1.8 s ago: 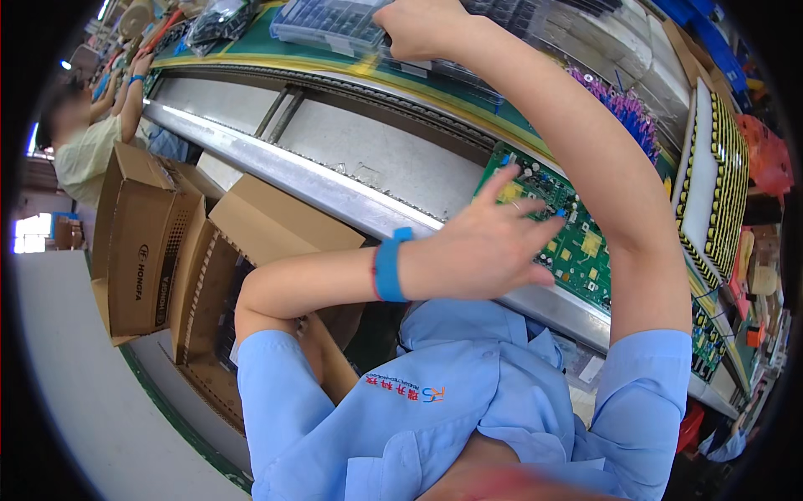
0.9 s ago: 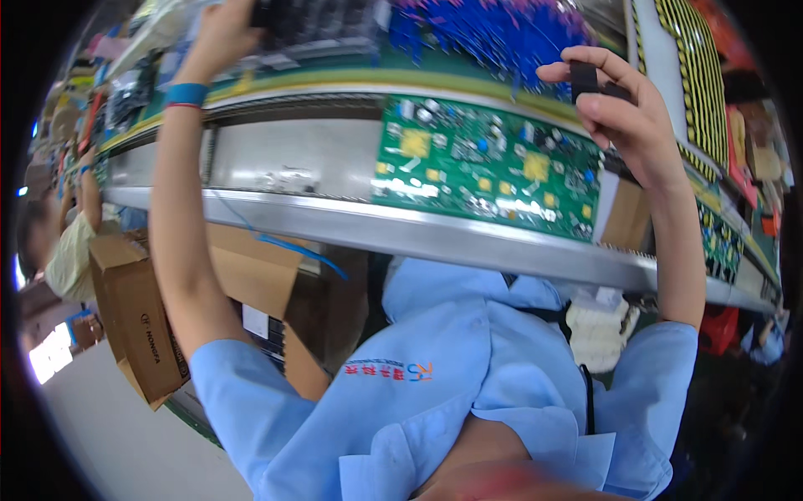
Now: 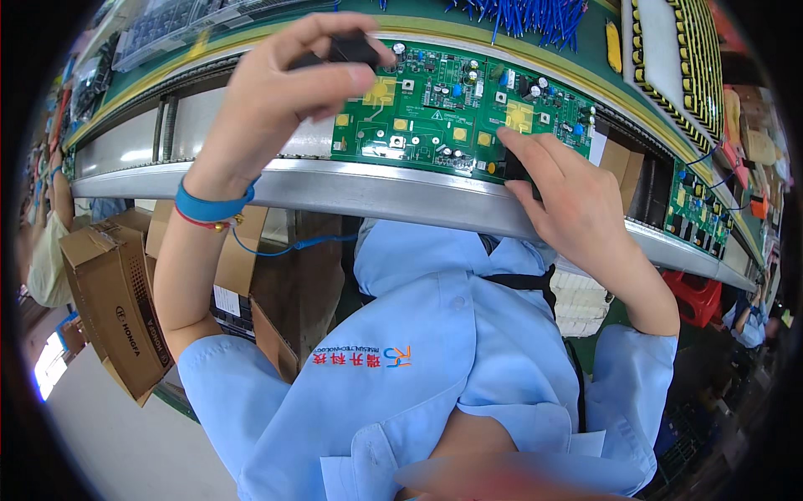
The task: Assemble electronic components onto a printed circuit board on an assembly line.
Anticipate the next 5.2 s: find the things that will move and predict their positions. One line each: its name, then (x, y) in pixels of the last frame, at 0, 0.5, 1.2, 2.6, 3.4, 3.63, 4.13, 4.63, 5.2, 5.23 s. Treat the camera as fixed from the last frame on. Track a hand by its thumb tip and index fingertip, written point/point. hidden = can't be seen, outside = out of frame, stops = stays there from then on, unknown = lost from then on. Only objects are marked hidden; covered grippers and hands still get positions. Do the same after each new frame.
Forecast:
black cube relay: (576, 191) (589, 198) (569, 177) stops
black cube relay: (354, 51) (424, 140) (439, 144) stops
black cube relay: (309, 63) (339, 89) (385, 134) (375, 141) (381, 137) stops
yellow and black transformer: hidden hidden hidden hidden hidden hidden hidden (590, 95) (581, 115) (580, 115)
yellow and black transformer: hidden hidden hidden hidden hidden hidden hidden (614, 104) (600, 125) (600, 125)
left hand: (351, 77)/(368, 28) (410, 160)/(438, 121) (399, 170)/(422, 109) (361, 162)/(390, 122) (356, 80)/(380, 38) outside outside outside outside outside
right hand: (519, 187)/(506, 135) (563, 225)/(572, 182) (565, 202)/(559, 151) (595, 181)/(605, 127) outside outside outside (596, 113)/(596, 81) (587, 132)/(589, 105) (588, 131)/(588, 104)

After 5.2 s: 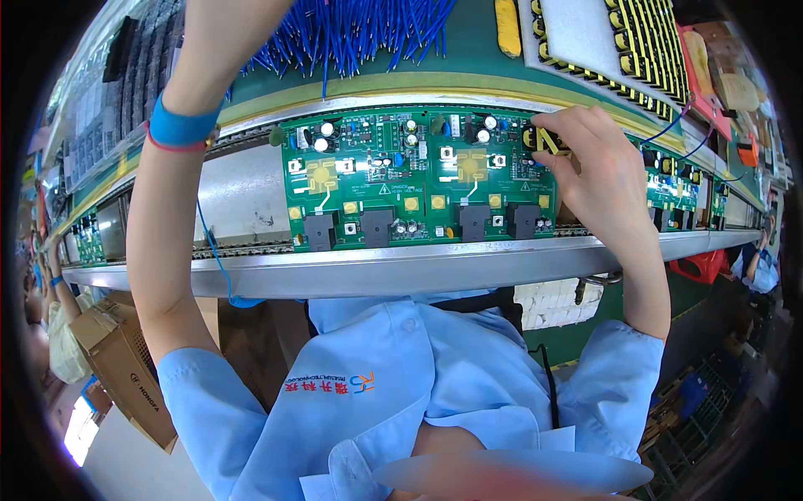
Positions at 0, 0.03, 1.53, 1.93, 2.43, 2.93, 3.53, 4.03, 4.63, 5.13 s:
green circuit board panel: (420, 178) (420, 178) (420, 178) (420, 178) (420, 178) (420, 178) (420, 178) (447, 165) (556, 171) (633, 168)
yellow and black transformer: (537, 139) (536, 139) hidden hidden hidden hidden (554, 136) (554, 136) hidden hidden
yellow and black transformer: (560, 145) (560, 145) (482, 135) (420, 121) (424, 126) (417, 128) (417, 128) (417, 128) hidden hidden
blue wire with ring terminal: hidden hidden (409, 85) (454, 70) (454, 70) (454, 70) (454, 70) (454, 70) hidden hidden
blue wire with ring terminal: hidden hidden hidden hidden (341, 98) hidden hidden (652, 119) stops
left hand: outside outside (439, 52)/(444, 23) (243, 77)/(237, 41) (271, 120)/(266, 119) (268, 116)/(260, 121) (287, 126)/(288, 118) (94, 194)/(82, 168) unknown
right hand: (547, 154)/(544, 125) (547, 153)/(543, 124) (493, 157)/(456, 110) (420, 137)/(380, 105) (418, 149)/(377, 106) (442, 169)/(410, 117) (391, 209)/(350, 183) (339, 253)/(325, 231) (459, 210)/(438, 192) (557, 173)/(552, 167)

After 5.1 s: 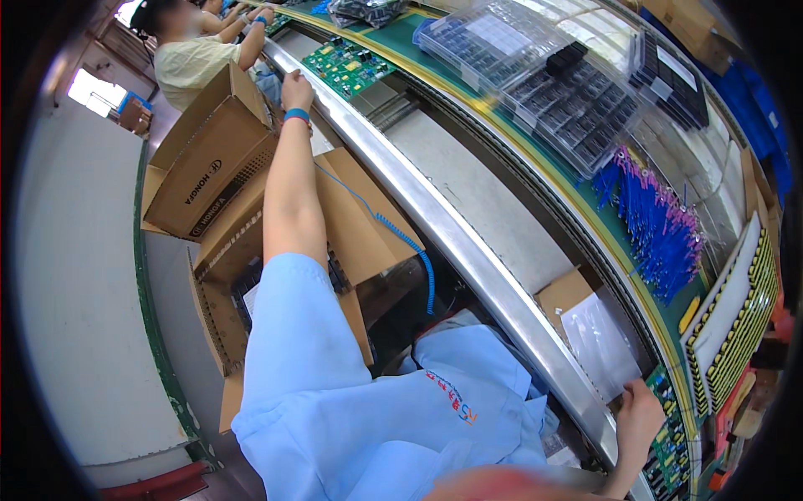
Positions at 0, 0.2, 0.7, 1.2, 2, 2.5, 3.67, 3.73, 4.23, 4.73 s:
green circuit board panel: (668, 420) (676, 427) (672, 439) (677, 432) stops
green circuit board panel: (348, 66) (355, 67) (317, 70) (379, 102) (595, 321) stops
left hand: (301, 74)/(299, 68) (319, 71)/(311, 61) (298, 70)/(296, 60) (319, 70)/(321, 72) (555, 305)/(560, 281) (582, 87)/(583, 81) (643, 213)/(647, 216) (645, 218)/(652, 221) (675, 150)/(682, 146) (661, 262)/(670, 266)
right hand: (629, 396)/(630, 391) (636, 412)/(638, 408) (639, 422)/(642, 421) (727, 339)/(730, 332) (751, 281)/(759, 267) (752, 280)/(759, 267) (655, 366)/(660, 345) (654, 368)/(659, 346) (643, 372)/(656, 353) (648, 373)/(659, 354)

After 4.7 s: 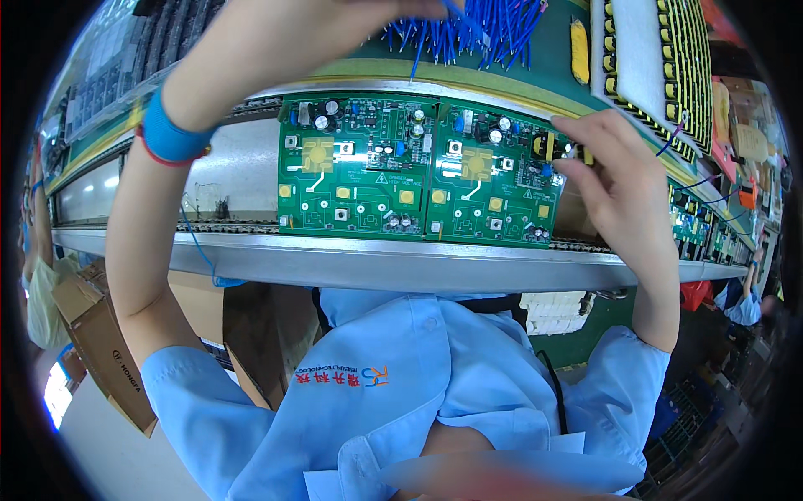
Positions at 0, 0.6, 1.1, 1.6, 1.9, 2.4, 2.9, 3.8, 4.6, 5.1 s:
yellow and black transformer: (546, 147) (548, 146) (562, 157) stops
yellow and black transformer: (586, 155) (585, 151) (590, 149) (420, 115) (407, 114) stops
blue wire with ring terminal: (464, 20) (467, 105) (470, 98) (473, 91) stops
left hand: (433, 20)/(455, 12) (474, 66)/(468, 68) (455, 114)/(451, 108) (365, 60)/outside (267, 59)/(257, 60) (266, 83)/(269, 87) (294, 94)/(285, 102) (156, 5)/outside unknown
right hand: (567, 166)/(563, 133) (565, 160)/(565, 130) (572, 159)/(567, 131) (438, 130)/(402, 94) (424, 132)/(387, 89) (418, 149)/(379, 85) (452, 156)/(423, 97) (386, 53)/outside unknown

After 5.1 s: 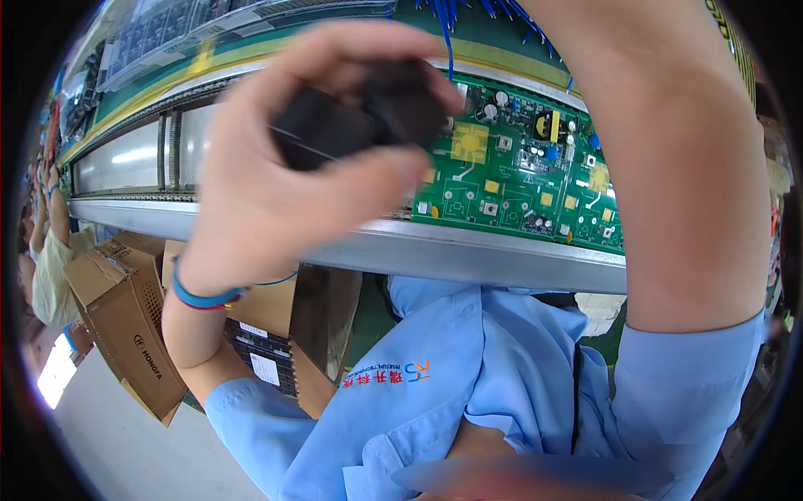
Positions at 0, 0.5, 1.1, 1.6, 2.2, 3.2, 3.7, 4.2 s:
green circuit board panel: (540, 163) (540, 163) (540, 163) (540, 163) (540, 163) (540, 163) (580, 176) (619, 198)
black cube relay: (401, 100) (531, 224) (520, 220) (533, 229) stops
black cube relay: (320, 129) hidden hidden (447, 165) (452, 184) (432, 191) stops
black cube relay: hidden hidden (675, 246) (598, 232) (598, 240) stops
black cube relay: hidden hidden (681, 215) (597, 238) (643, 244) (613, 227) (641, 239) (665, 252)
left hand: (411, 166)/(413, 50) (506, 244)/(539, 201) (493, 235)/(528, 196) (488, 231)/(490, 130) (445, 216)/(474, 172) (410, 170)/(394, 125) (475, 185)/(461, 148) (540, 190)/(538, 166)

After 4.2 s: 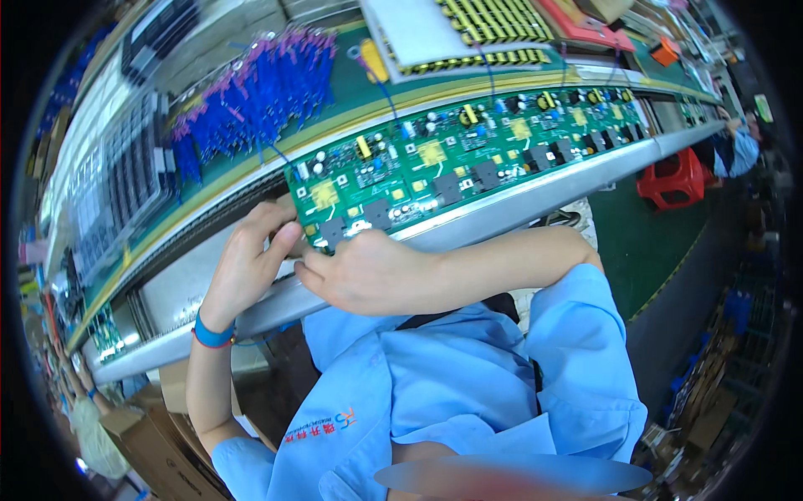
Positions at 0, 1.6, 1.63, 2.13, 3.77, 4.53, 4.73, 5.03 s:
green circuit board panel: (391, 178) (590, 111) (591, 112) (584, 124) stops
clear plastic clamshell tray: (113, 188) (122, 178) (123, 177) (128, 179) (577, 243) (527, 245) stops
left hand: (294, 229)/(299, 213) (99, 235)/(97, 244) (100, 235)/(96, 245) (105, 242)/(93, 239) (359, 214)/(328, 135) unknown
right hand: (333, 281)/(315, 264) (550, 134)/(532, 124) (545, 133)/(529, 124) (519, 129)/(508, 121) (565, 259)/(564, 258) (655, 228)/(645, 216) (686, 186)/(686, 174) (683, 108)/(669, 80)

